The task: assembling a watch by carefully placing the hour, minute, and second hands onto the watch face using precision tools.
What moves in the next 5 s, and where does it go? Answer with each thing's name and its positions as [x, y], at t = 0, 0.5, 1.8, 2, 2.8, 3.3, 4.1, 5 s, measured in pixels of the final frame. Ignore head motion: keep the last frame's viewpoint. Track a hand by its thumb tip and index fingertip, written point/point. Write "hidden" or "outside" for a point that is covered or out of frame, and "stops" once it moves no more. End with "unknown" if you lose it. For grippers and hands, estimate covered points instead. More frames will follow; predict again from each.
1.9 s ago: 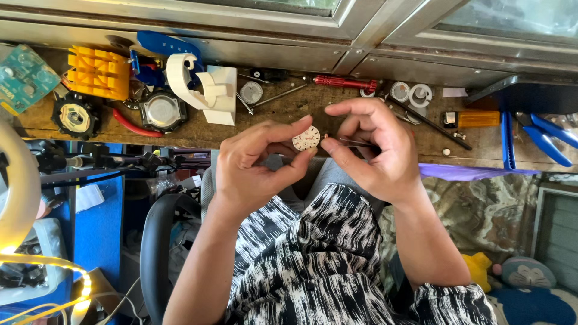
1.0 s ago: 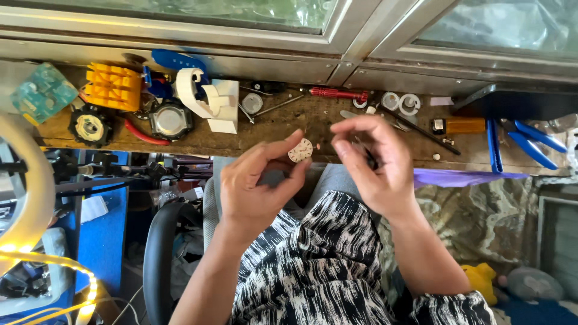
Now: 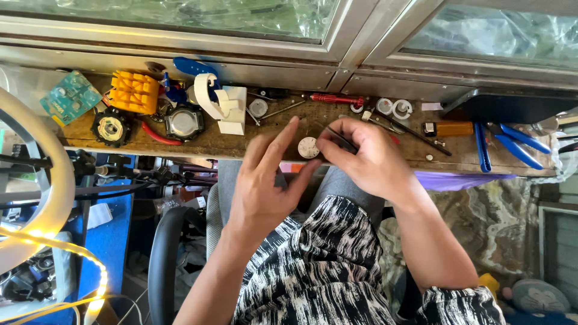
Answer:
white watch dial with movement: [309, 147] [303, 141] stops
metal tweezers: [342, 139] [325, 130] [386, 103] [377, 107] stops
red-handled case knife: [392, 138] [392, 138] [392, 138] [392, 138] [392, 138] [367, 130] [333, 147] [333, 154]
left hand: [316, 165]/[296, 120] [307, 154]/[299, 124] [309, 150]/[306, 125] [309, 150]/[305, 126] [306, 148]/[303, 125] [306, 147]/[304, 130] [305, 143]/[303, 130] [305, 143]/[302, 128]
right hand: [319, 142]/[320, 148] [311, 136]/[315, 137] [401, 120]/[393, 108] [384, 125]/[386, 122] [385, 122]/[384, 119] [365, 136]/[373, 127] [342, 155]/[330, 143] [337, 158]/[326, 148]

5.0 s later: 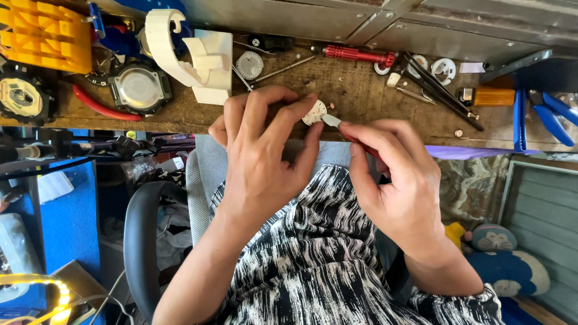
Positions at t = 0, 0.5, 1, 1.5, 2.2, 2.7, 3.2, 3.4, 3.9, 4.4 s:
metal tweezers: [435, 85] [435, 85] [435, 85] [435, 85] [435, 85] [435, 85] [435, 85] [435, 85] [463, 89] [430, 98]
red-handled case knife: [356, 138] [352, 139] [351, 140] [346, 136] [351, 131] [381, 126] [403, 111] stops
left hand: [318, 122]/[316, 101] [318, 123]/[317, 97] [314, 121]/[318, 108] [316, 123]/[318, 114] [315, 120]/[319, 114] [314, 120]/[320, 109] [319, 124]/[320, 101] [323, 126]/[317, 91] stops
right hand: [359, 142]/[345, 128] [352, 139]/[337, 127] [349, 139]/[334, 127] [349, 138]/[333, 126] [351, 134]/[337, 122] [380, 131]/[370, 115] [413, 115]/[413, 101] [446, 91]/[447, 75] [462, 97]/[472, 89] [429, 127]/[426, 124]

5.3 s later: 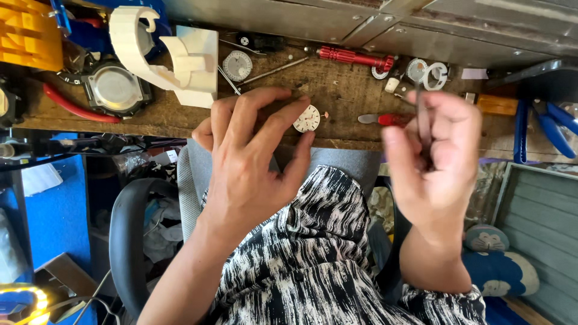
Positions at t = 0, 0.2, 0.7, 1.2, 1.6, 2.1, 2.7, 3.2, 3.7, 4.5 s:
metal tweezers: [423, 122] [357, 120] [344, 117] [348, 130] [338, 150] [334, 149] [326, 147] [330, 145] [341, 119] [335, 111]
left hand: [309, 130]/[308, 103] [308, 130]/[308, 102] [306, 130]/[304, 102] [303, 128]/[304, 105] [305, 128]/[304, 107] [304, 127]/[303, 109] [303, 128]/[301, 109] [301, 132]/[299, 110] [301, 131]/[299, 108] [297, 132]/[297, 104]
right hand: [392, 128]/[415, 103] [342, 125]/[349, 115] [330, 121]/[337, 116] [364, 139]/[360, 122] [354, 164]/[354, 146] [355, 163]/[350, 155] [348, 160]/[346, 153] [351, 155]/[346, 148] [371, 115]/[361, 107] [360, 98]/[349, 99]

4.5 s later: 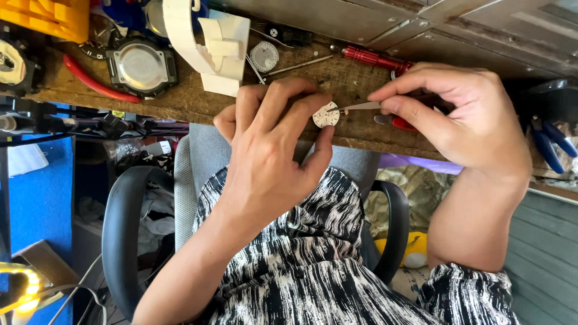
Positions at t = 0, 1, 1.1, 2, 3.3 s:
metal tweezers: [366, 107] [362, 103] [362, 102] [363, 114] [393, 112]
right hand: [385, 97]/[374, 97] [376, 96]/[370, 95] [378, 96]/[372, 95] [349, 112]/[357, 107] [399, 124]/[407, 105]

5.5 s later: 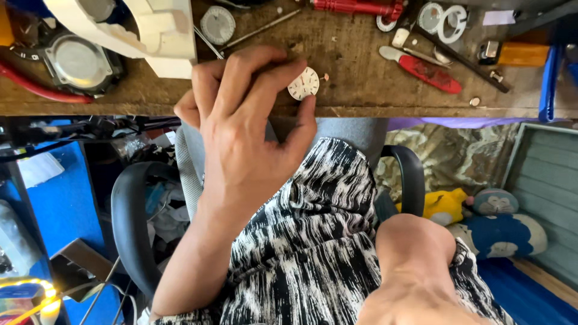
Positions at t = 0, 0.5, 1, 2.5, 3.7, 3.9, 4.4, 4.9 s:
white watch dial with movement: [303, 83] [306, 86] [298, 90] [292, 88] stops
metal tweezers: hidden hidden [474, 127] [347, 85] [345, 80] [344, 81] [349, 79] [345, 76]
left hand: [308, 90]/[308, 68] [311, 93]/[311, 70] [301, 98]/[298, 74] [295, 97]/[291, 71] [294, 97]/[290, 71] [293, 97]/[288, 74] stops

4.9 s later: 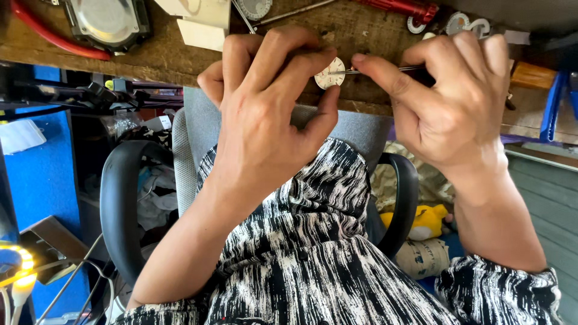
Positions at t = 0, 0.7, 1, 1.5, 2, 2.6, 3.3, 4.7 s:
white watch dial with movement: [330, 73] [329, 74] [332, 74] [333, 74] [333, 75] [359, 66] [384, 59] [374, 60]
metal tweezers: [379, 70] [384, 73] [386, 71] [387, 71] [369, 79] [389, 87] [412, 86] [408, 87]
left hand: [331, 82]/[332, 58] [331, 84]/[332, 58] [334, 84]/[333, 58] [336, 83]/[333, 59] [335, 87]/[339, 54] [356, 91]/[356, 13] [384, 86]/[403, 32] [381, 87]/[389, 34]
right hand: [394, 62]/[355, 56] [383, 62]/[357, 58] [382, 63]/[353, 62] [384, 66]/[359, 61] [360, 72]/[364, 58] [376, 67]/[380, 60] [398, 63]/[405, 54] [385, 64]/[396, 56]

